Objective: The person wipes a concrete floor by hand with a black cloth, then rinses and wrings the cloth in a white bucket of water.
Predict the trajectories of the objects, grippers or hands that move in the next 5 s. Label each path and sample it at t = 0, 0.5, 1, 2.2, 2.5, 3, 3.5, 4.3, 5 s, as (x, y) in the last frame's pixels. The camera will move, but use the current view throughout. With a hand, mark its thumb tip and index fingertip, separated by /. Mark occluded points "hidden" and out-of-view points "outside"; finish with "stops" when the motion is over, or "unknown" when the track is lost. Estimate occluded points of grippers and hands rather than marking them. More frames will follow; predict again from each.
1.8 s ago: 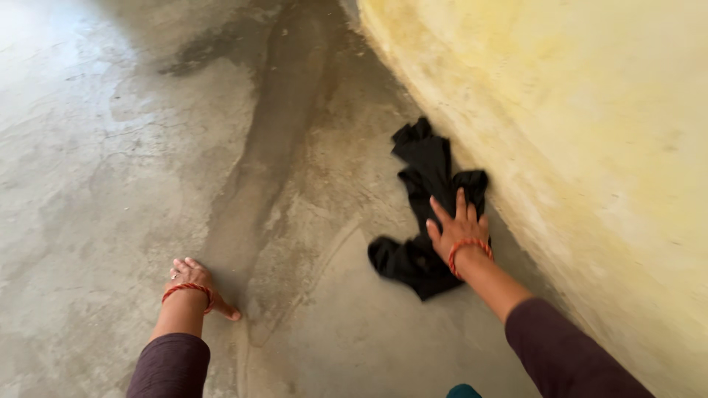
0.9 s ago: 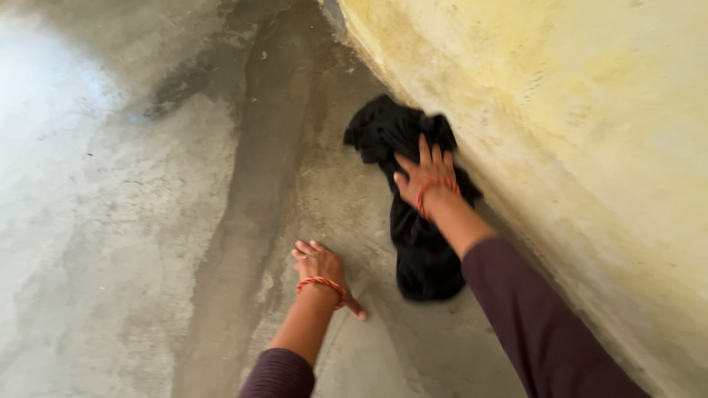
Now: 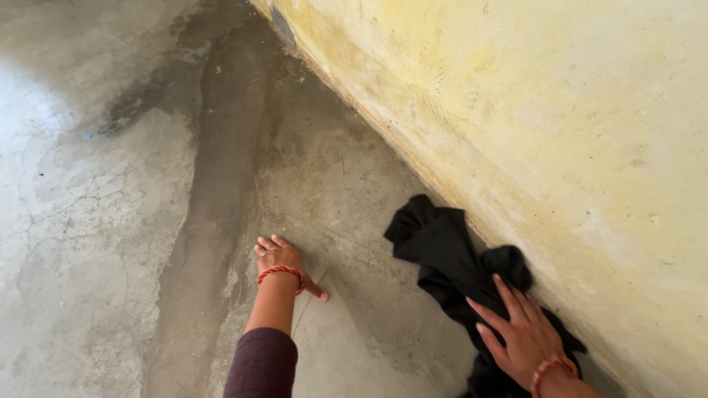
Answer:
black cloth: (478, 290) (384, 191) (361, 170) (293, 300) (240, 340) (362, 219) (407, 273) outside outside
left hand: (323, 304)/(271, 234) (319, 311)/(275, 246) (317, 311)/(274, 244) (262, 370)/(217, 309) outside/(146, 372) outside/(162, 372) outside/(168, 362) outside/(182, 386) outside
right hand: (479, 322)/(467, 293) (364, 173)/(358, 162) (357, 169)/(349, 156) (248, 337)/(236, 318) (207, 376)/(186, 374) (351, 205)/(348, 190) (394, 283)/(385, 261) outside outside

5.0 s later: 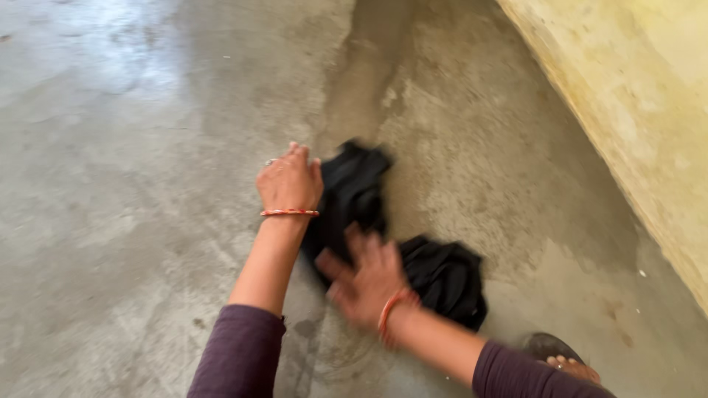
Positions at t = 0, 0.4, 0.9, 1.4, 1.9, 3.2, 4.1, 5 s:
black cloth: (382, 243) (369, 271) (540, 246) (392, 272) (434, 167) (429, 196) (380, 239) (460, 272)
left hand: (315, 161)/(301, 155) (387, 190)/(363, 171) (373, 222)/(345, 177) (349, 188)/(331, 185) (369, 196)/(330, 174) (373, 206)/(331, 186) (406, 206)/(369, 174) (372, 278)/(358, 196)
right hand: (334, 291)/(324, 256) (358, 293)/(352, 281) (508, 222)/(520, 204) (369, 312)/(353, 290) (410, 169)/(410, 154) (412, 205)/(411, 193) (375, 245)/(364, 231) (436, 292)/(430, 263)

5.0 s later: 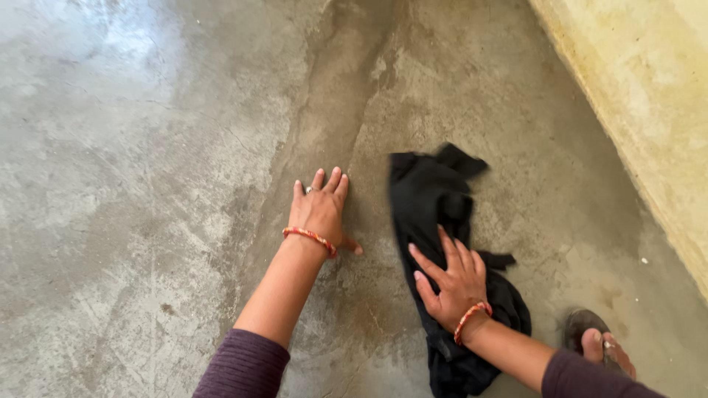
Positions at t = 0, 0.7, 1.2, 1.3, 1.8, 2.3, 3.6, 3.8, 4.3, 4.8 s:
black cloth: (448, 254) (439, 254) (439, 256) (437, 259) (562, 244) (552, 308) (597, 224) (598, 228) (640, 287) (602, 206)
left hand: (354, 259)/(342, 173) (351, 205)/(339, 182) (343, 209)/(330, 186) (346, 210)/(333, 180) (355, 245)/(324, 197) (469, 270)/(476, 179) (525, 278)/(484, 186) stops
right hand: (422, 274)/(417, 245) (417, 275)/(410, 248) (414, 273)/(406, 245) (416, 275)/(409, 246) (554, 241)/(555, 218) (538, 330)/(523, 306) (582, 214)/(578, 194) (591, 222)/(582, 203) (625, 268)/(629, 252) (595, 207)/(593, 188)

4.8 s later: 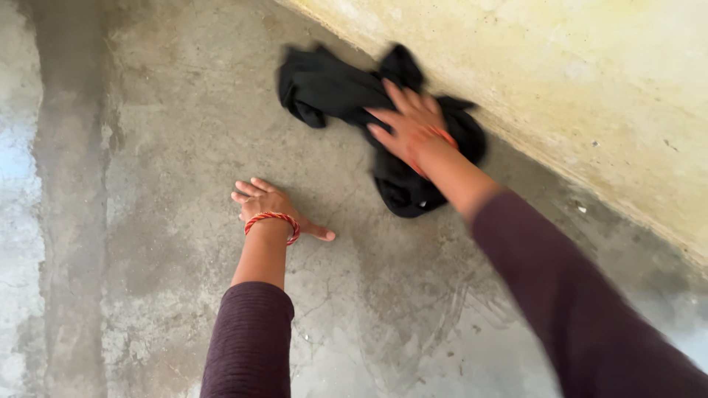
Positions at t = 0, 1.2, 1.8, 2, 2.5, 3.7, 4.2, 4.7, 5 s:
black cloth: (385, 122) (233, 297) (270, 245) (265, 270) (267, 307) outside outside hidden hidden
left hand: (330, 244)/(252, 177) outside/(133, 390) outside outside outside outside outside unknown
right hand: (373, 129)/(370, 110) (216, 311)/(206, 291) (252, 245)/(246, 226) (248, 294)/(237, 275) (270, 330)/(255, 314) outside outside unknown

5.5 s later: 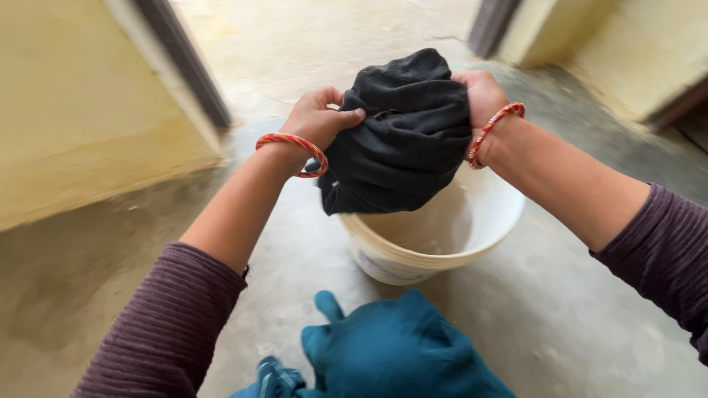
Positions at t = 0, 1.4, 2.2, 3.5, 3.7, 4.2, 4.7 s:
black cloth: (396, 135) (395, 212) (357, 217) (185, 331) (197, 322) (206, 335) (195, 297)
white plastic bucket: (426, 210) (426, 210) (370, 201) (208, 346) stops
left hand: (363, 114)/(356, 114) (390, 178)/(372, 173) (288, 236)/(290, 230) (159, 326)/(119, 346) (99, 361)/(81, 382) (107, 304)/(110, 298) (122, 337)/(85, 310)
right hand: (440, 78)/(423, 83) (394, 163)/(391, 166) (339, 254)/(345, 250) (30, 284)/(48, 278) (121, 283)/(100, 251) (153, 317)/(159, 295) (155, 205)/(153, 221)

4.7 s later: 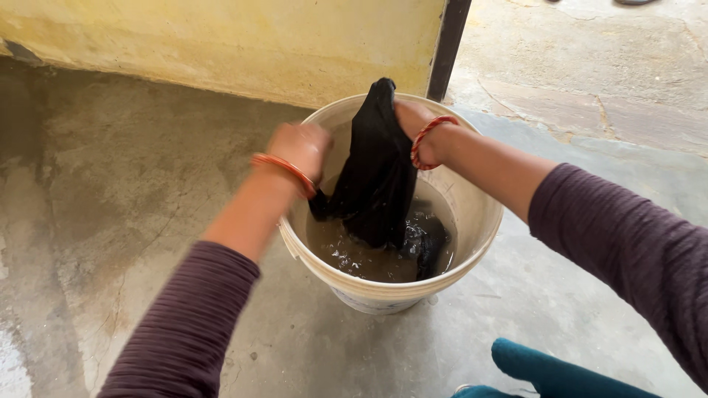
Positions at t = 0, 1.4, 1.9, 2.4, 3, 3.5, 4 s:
black cloth: (376, 182) (381, 204) (351, 241) (375, 171) (394, 227) (371, 243) (384, 232)
left hand: (330, 173)/(324, 144) (338, 218)/(336, 200) (327, 201)/(330, 187) (355, 117)/(380, 129) (318, 159)/(298, 158) (350, 202)/(336, 183) (349, 211)/(334, 193)
right hand: (395, 107)/(388, 116) (369, 248)/(379, 243) (345, 212)/(350, 212) (377, 62)/(364, 81) (389, 241)/(413, 207) (364, 225)/(385, 200) (354, 210)/(378, 189)

